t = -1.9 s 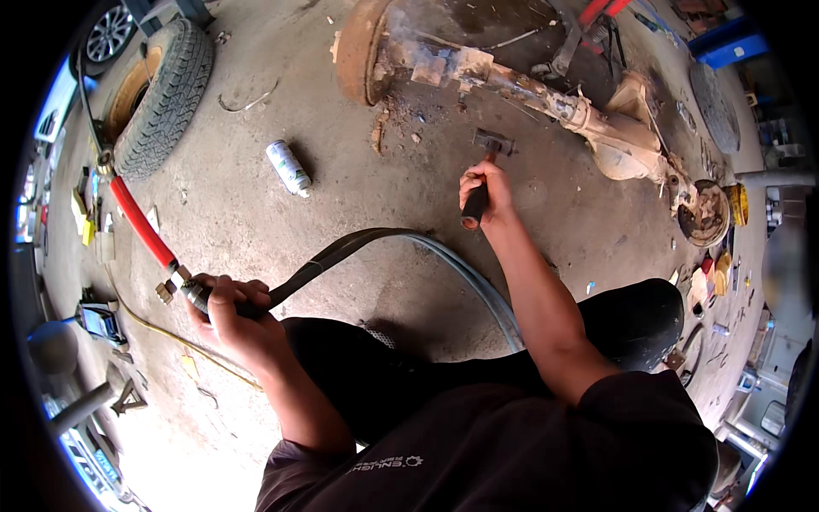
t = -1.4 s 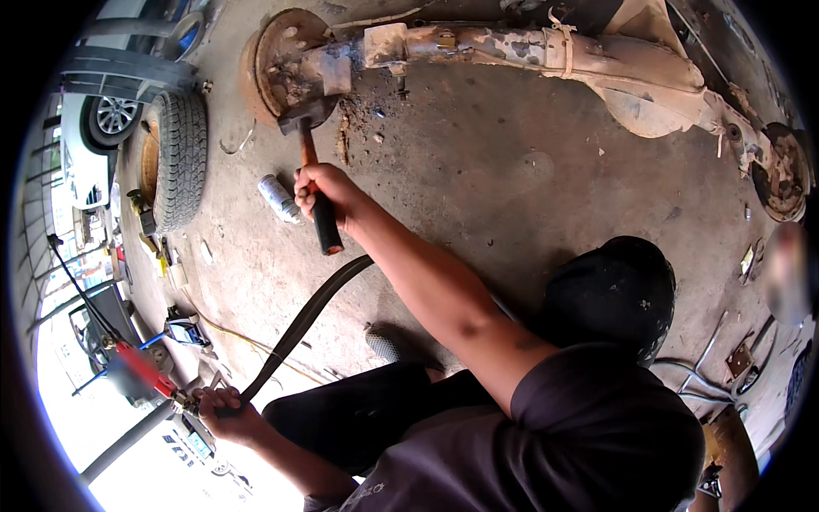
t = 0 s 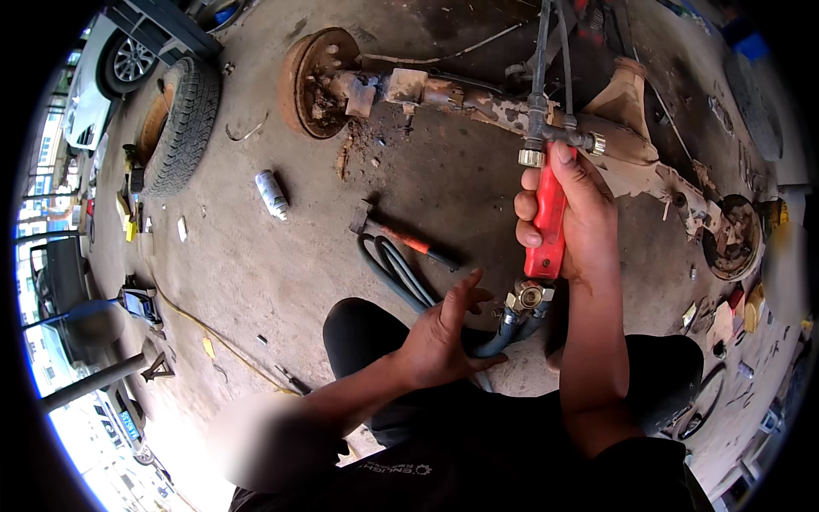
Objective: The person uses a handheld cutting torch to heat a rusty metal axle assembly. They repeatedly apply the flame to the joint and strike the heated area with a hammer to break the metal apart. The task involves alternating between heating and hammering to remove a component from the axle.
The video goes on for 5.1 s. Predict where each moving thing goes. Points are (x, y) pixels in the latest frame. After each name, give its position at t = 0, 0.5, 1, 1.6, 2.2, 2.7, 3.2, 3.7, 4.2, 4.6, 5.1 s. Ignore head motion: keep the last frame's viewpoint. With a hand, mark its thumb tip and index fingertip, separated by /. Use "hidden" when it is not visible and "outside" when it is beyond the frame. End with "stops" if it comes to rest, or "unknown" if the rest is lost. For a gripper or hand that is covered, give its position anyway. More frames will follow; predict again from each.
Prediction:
cutting torch with red handle: (550, 192) (568, 110) (653, 83) (591, 108) (524, 88) (538, 115) (521, 139) (524, 156) (519, 171) (499, 176) (500, 179)
blue-grey twin gas hose: (493, 343) (511, 315) (693, 292) (657, 303) (487, 270) (532, 294) (525, 319) (554, 300) (564, 312) (546, 302) (551, 300)
left hand: (487, 350)/(482, 286) (440, 310)/(423, 306) (621, 342)/(607, 334) (576, 376)/(558, 370) (401, 259)/(393, 253) (400, 293)/(402, 284) (393, 382)/(388, 368) (532, 163)/(514, 139) (528, 149)/(509, 143) (504, 143)/(492, 139) (499, 141)/(490, 140)
right hand: (567, 142)/(542, 151) (555, 68)/(549, 83) (636, 57)/(635, 72) (578, 76)/(576, 97) (514, 50)/(507, 65) (518, 90)/(518, 107) (504, 123)/(507, 136) (501, 138)/(505, 154) (509, 164)/(511, 177) (489, 169)/(488, 176) (488, 168)/(489, 178)

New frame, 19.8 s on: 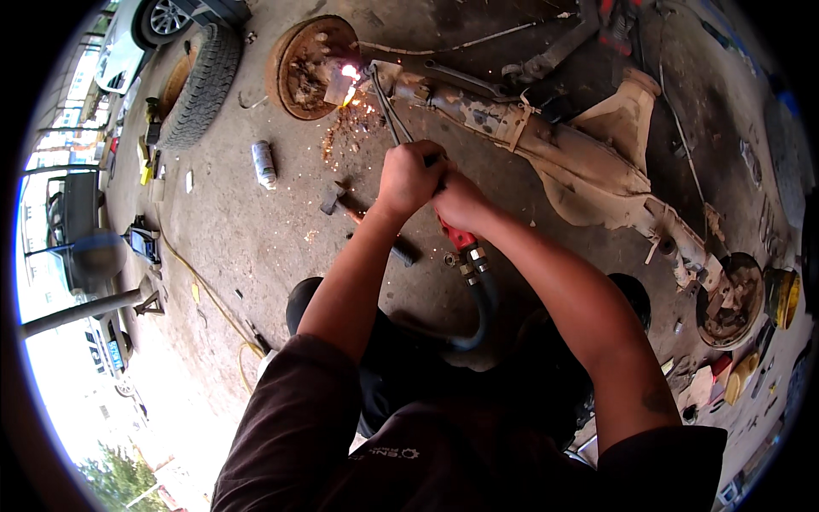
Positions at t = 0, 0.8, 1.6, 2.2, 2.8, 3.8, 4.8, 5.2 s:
cutting torch with red handle: (442, 202) (357, 228) (195, 248) (206, 252) (181, 261) (175, 257) (166, 264) (165, 265)
hammer with orange and black handle: (356, 218) hidden hidden hidden (333, 162) (282, 143) (329, 203) (354, 280)
blue-grey twin gas hose: (476, 339) (427, 361) (265, 380) (281, 374) (262, 363) (251, 351) (228, 349) (224, 346)
left hand: (449, 166)/(439, 152) (401, 294)/(396, 272) (227, 291)/(246, 285) (237, 280)/(250, 276) (210, 279)/(222, 270) (200, 267)/(210, 261) (191, 278)/(200, 268) (186, 275)/(195, 264)
right hand: (423, 188)/(428, 194) (327, 222)/(351, 232) (384, 245)/(393, 229) (371, 255)/(373, 253) (354, 179)/(358, 173) (318, 160)/(322, 151) (345, 206)/(350, 204) (351, 285)/(352, 282)

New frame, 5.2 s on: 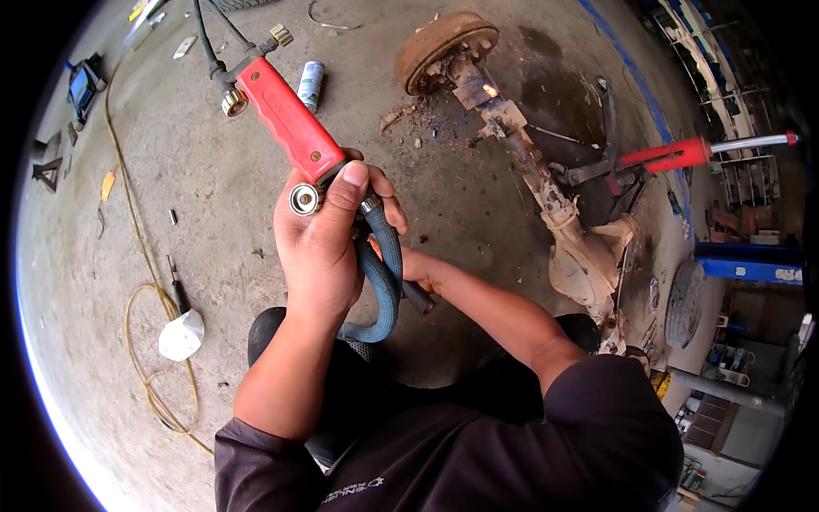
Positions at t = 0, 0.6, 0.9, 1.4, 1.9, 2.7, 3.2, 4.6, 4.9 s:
cutting torch with red handle: (282, 110) (270, 106) (273, 112) (284, 120) (256, 114) (301, 106) (279, 100) (299, 103) (321, 111)
hammer with orange and black handle: (394, 271) (395, 265) (427, 192) (362, 318) (397, 251) (372, 308) (425, 238) (388, 297) (441, 187)
blue-grey twin gas hose: (381, 320) (363, 316) (361, 324) (379, 340) (358, 328) (378, 324) (364, 312) (367, 320) (371, 327)
left hand: (354, 164)/(363, 159) (347, 166)/(353, 161) (342, 172)/(350, 169) (362, 181)/(367, 177) (329, 167)/(340, 162) (369, 170)/(375, 168) (353, 160)/(356, 159) (371, 165)/(377, 172) (385, 180)/(387, 183)
right hand: (376, 274)/(377, 272) (386, 276)/(388, 274) (434, 205)/(435, 204) (355, 320)/(358, 320) (394, 271)/(397, 267) (374, 316)/(376, 314) (420, 262)/(423, 260) (379, 305)/(380, 304) (441, 186)/(440, 189)

